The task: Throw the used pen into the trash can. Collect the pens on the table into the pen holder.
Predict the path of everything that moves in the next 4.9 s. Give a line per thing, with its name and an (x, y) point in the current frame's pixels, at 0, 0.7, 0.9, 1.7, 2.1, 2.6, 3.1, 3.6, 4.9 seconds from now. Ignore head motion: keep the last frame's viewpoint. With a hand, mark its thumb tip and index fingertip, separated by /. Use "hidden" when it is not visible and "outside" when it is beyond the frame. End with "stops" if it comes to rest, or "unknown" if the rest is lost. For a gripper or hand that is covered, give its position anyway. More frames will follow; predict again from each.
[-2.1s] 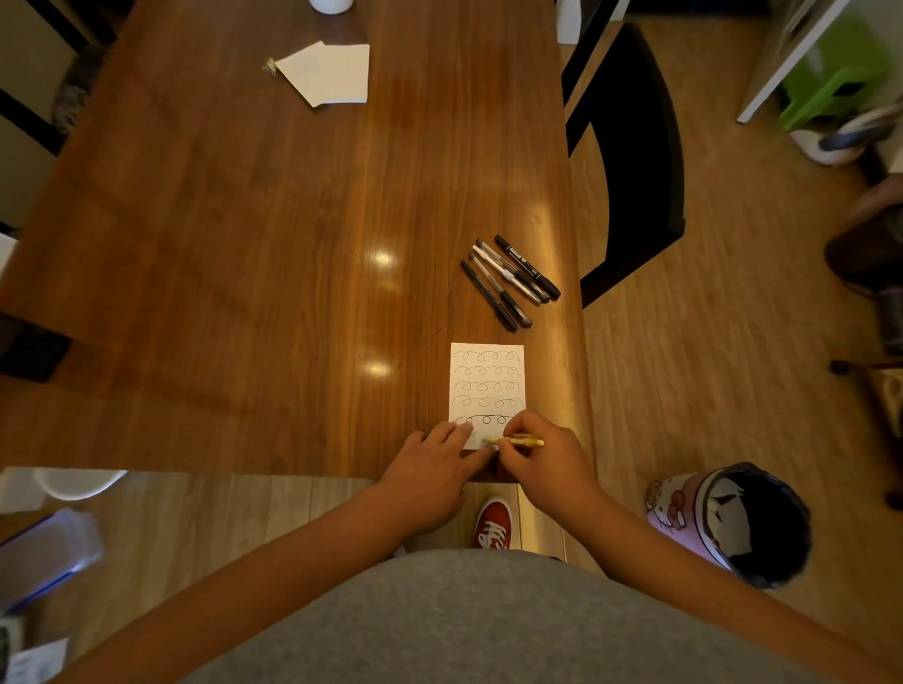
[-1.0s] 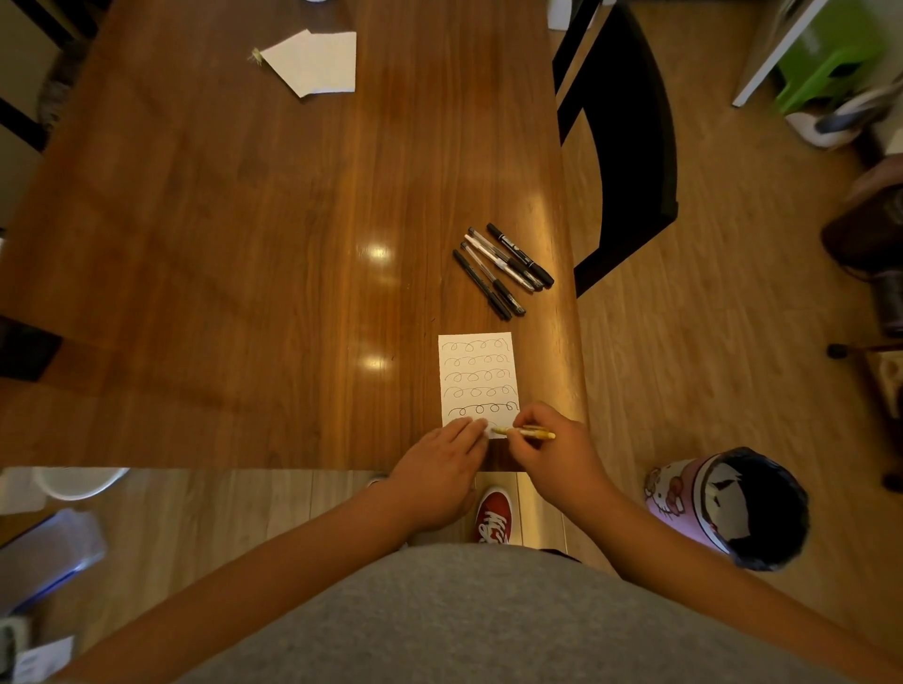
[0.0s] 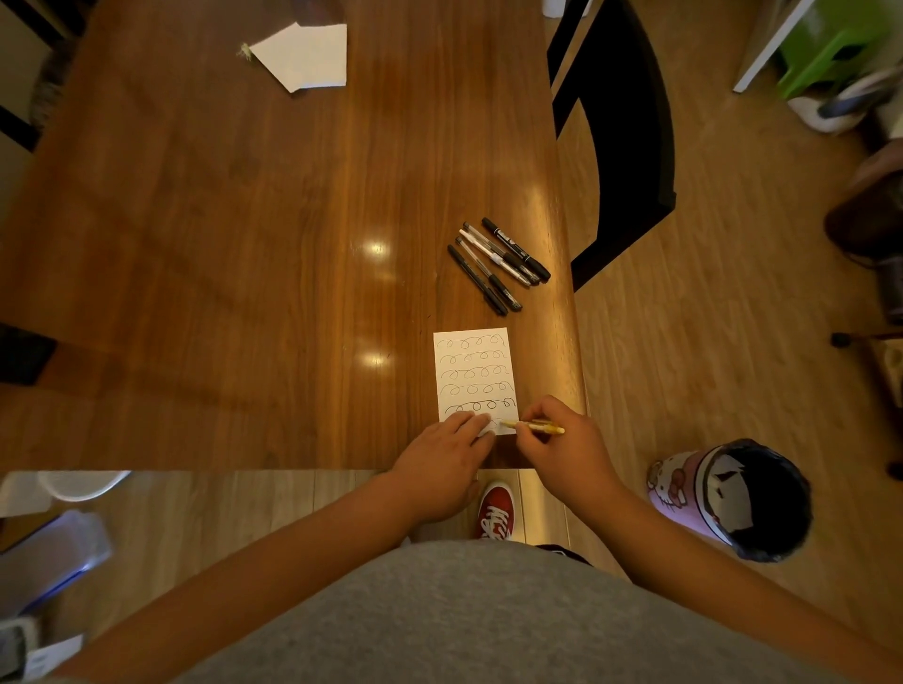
yellow pen: (533, 426) (554, 424) (575, 419) (488, 299) (435, 258) (428, 265) (453, 279) stops
black marker: (516, 250) (516, 250) (516, 250) (516, 250) (516, 250) (516, 250) (507, 241) (510, 241) (394, 522)
dark gray pen: (477, 279) (477, 279) (477, 279) (477, 279) (477, 279) (477, 279) (477, 279) (482, 288) (269, 656)
left hand: (484, 475)/(496, 423) (485, 476)/(496, 423) (487, 470)/(497, 423) (425, 352)/(419, 312) (416, 341)/(411, 306) (415, 341)/(410, 308) (458, 246)/(452, 257) (468, 247)/(462, 262) (258, 680)/(285, 664)
right hand: (516, 425)/(520, 427) (540, 423)/(543, 427) (570, 396)/(558, 411) (481, 246)/(469, 279) (426, 250)/(433, 257) (417, 261)/(430, 266) (509, 237)/(516, 240) (509, 240)/(516, 243) (378, 522)/(376, 541)

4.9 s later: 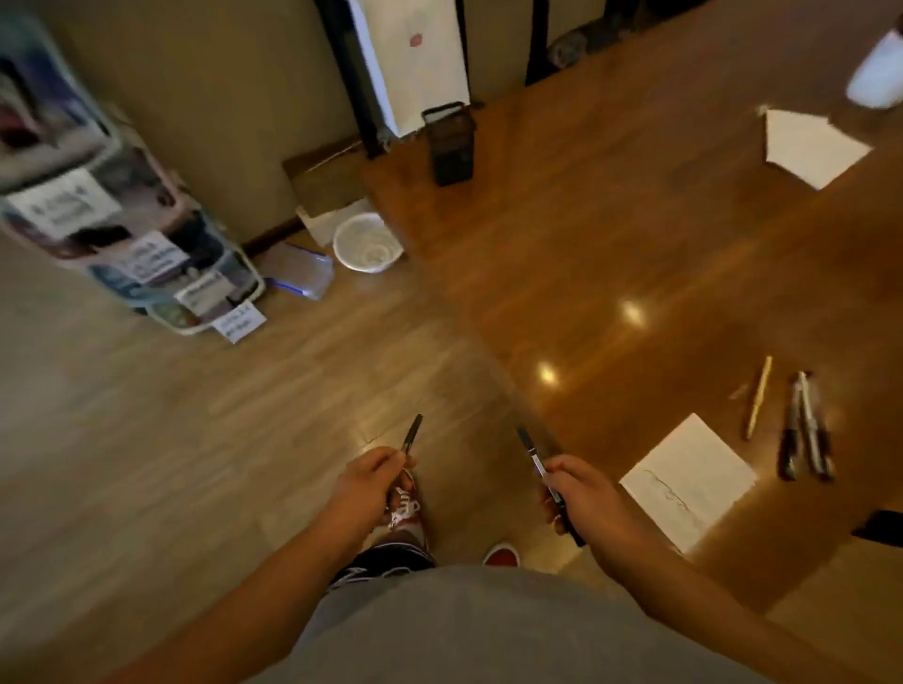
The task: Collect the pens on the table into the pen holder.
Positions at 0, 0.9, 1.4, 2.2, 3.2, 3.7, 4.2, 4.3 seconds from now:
black marker: (550, 487) (354, 306) (370, 207) (401, 147) (503, 104) (493, 123) (485, 126) (485, 129)
dark gray pen: (404, 451) (211, 318) (246, 202) (365, 97) (493, 92) (479, 119) hidden hidden
left hand: (398, 455)/(415, 467) (205, 317)/(218, 318) (243, 198)/(252, 201) (360, 96)/(362, 99) (481, 99)/(483, 91) (477, 118)/(480, 119) (475, 124)/(474, 113) (475, 124)/(475, 113)
right hand: (544, 473)/(532, 481) (347, 299)/(338, 305) (365, 202)/(356, 205) (403, 142)/(393, 136) (489, 96)/(487, 97) (480, 120)/(482, 120) (476, 119)/(481, 124) (476, 120)/(482, 128)

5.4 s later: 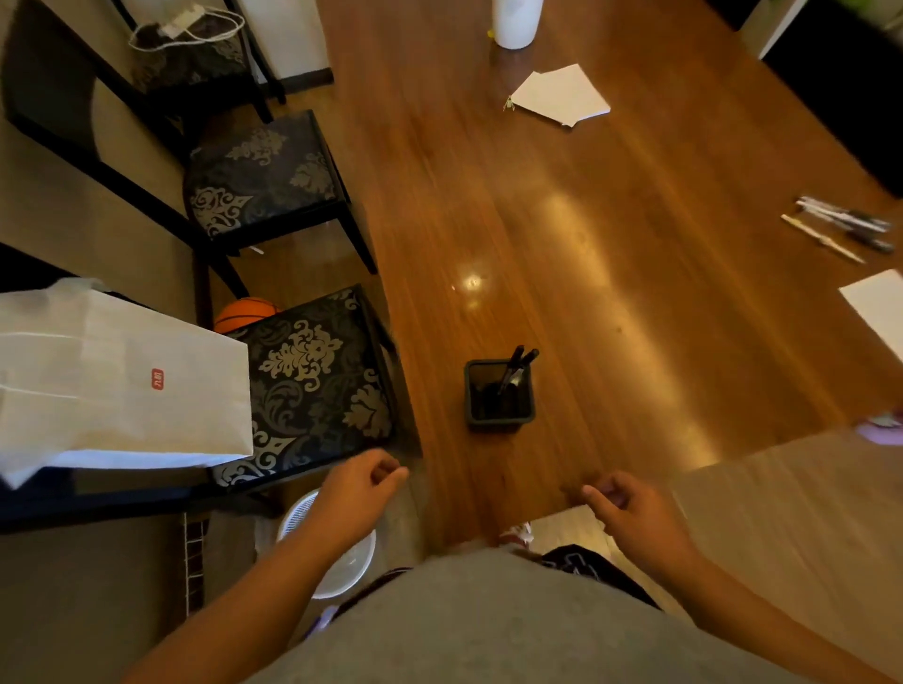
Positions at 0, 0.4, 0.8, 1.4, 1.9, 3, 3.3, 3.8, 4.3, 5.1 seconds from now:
clear pen with black cap: (851, 230) (851, 230) (851, 230) (851, 230) (851, 230) (851, 230) (851, 230) (835, 224) (849, 220) outside
clear pen with black cap: (845, 212) (845, 212) (845, 212) (845, 212) (845, 212) (845, 212) (845, 212) (832, 205) (870, 183) outside
left hand: (403, 469)/(402, 472) (393, 607)/(385, 615) (537, 653)/(528, 662) (698, 631)/(685, 633) (877, 511)/(867, 516) outside (889, 217)/(889, 229) (851, 216)/(840, 229) (864, 215)/(862, 229) outside
right hand: (583, 487)/(589, 500) (640, 679)/outside outside outside outside outside outside (844, 204)/(849, 205) (866, 193)/(882, 190) outside

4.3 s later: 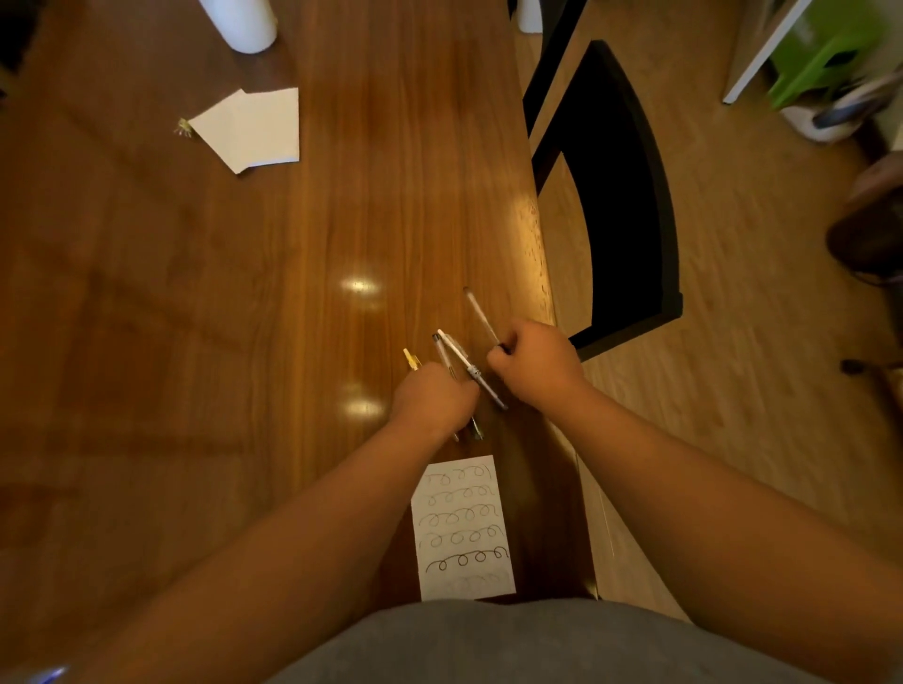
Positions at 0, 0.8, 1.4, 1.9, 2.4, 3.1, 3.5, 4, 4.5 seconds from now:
clear pen with black cap: (454, 382) (434, 588) outside outside outside outside outside outside outside
clear pen with black cap: (498, 340) (586, 608) outside outside outside outside outside outside outside
left hand: (469, 381)/(460, 399) (430, 617)/(451, 597) outside outside outside outside outside outside outside
right hand: (495, 349)/(506, 353) (595, 618)/(589, 640) outside outside outside outside outside outside outside

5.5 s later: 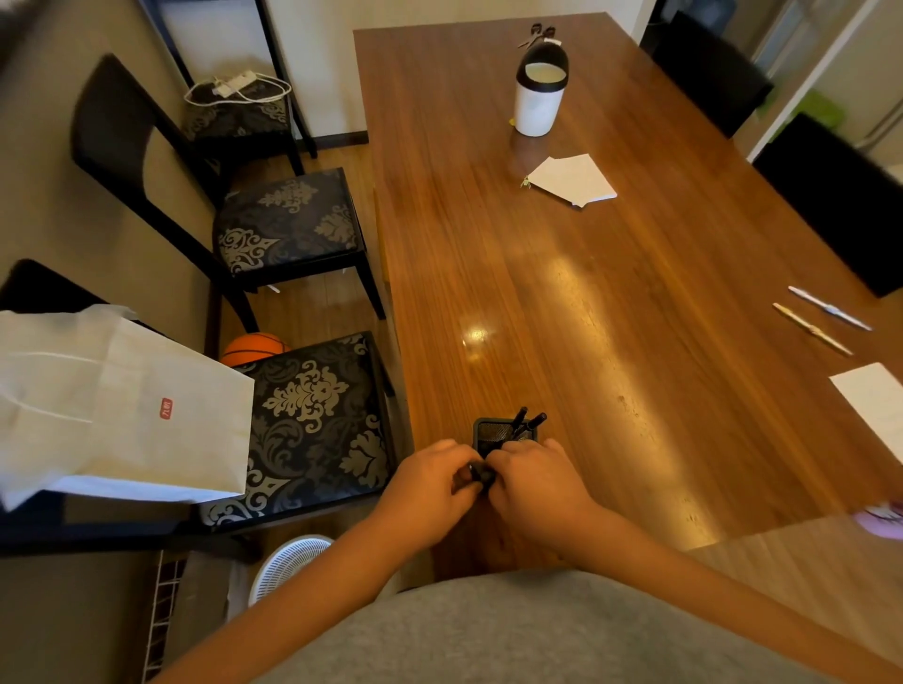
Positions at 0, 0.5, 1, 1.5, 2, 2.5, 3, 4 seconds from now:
left hand: (479, 484)/(486, 468) (416, 546)/(417, 539) outside outside (698, 672)/(687, 679) outside outside (802, 314)/(803, 321)
right hand: (496, 473)/(490, 472) (566, 506)/(558, 499) outside outside outside outside outside (812, 301)/(807, 291)

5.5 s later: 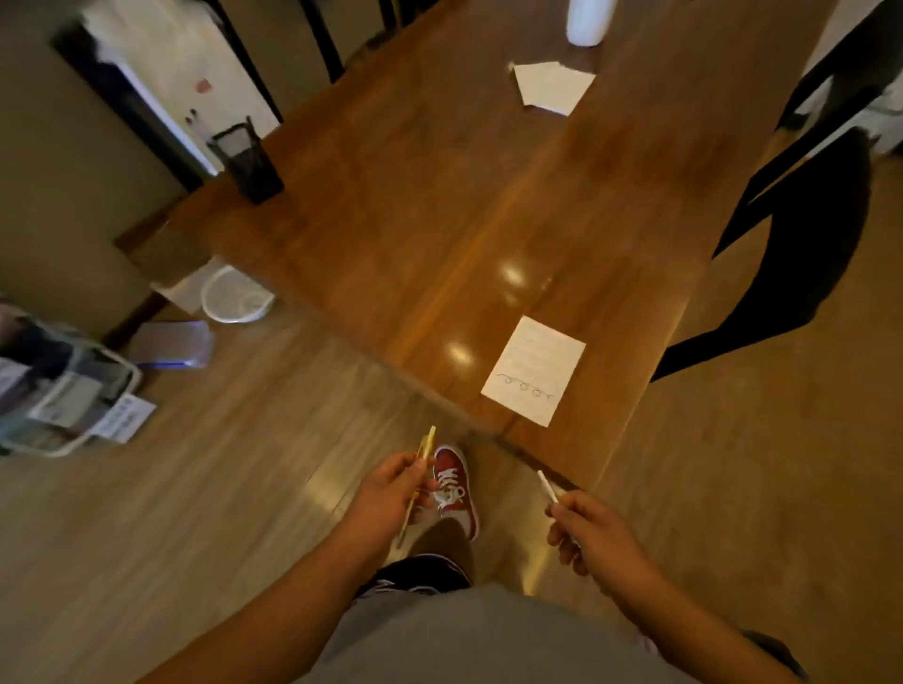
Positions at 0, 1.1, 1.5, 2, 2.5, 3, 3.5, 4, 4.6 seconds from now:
yellow pen: (418, 484) (67, 450) (68, 304) (41, 273) (125, 142) (188, 74) (204, 109) (203, 91) (231, 149)
white pen: (559, 505) (213, 380) (223, 291) (150, 206) (165, 131) (201, 75) (229, 116) (243, 130) (244, 153)
left hand: (419, 463)/(434, 470) (53, 445)/(67, 442) (54, 297)/(71, 297) (31, 254)/(48, 255) (122, 124)/(124, 120) (188, 55)/(191, 44) (201, 92)/(206, 89) (195, 84)/(194, 72) (223, 147)/(224, 140)
right hand: (555, 502)/(544, 520) (198, 381)/(195, 395) (211, 290)/(214, 302) (135, 201)/(134, 207) (151, 112)/(145, 117) (189, 54)/(187, 56) (220, 108)/(216, 96) (231, 120)/(235, 114) (229, 141)/(232, 139)

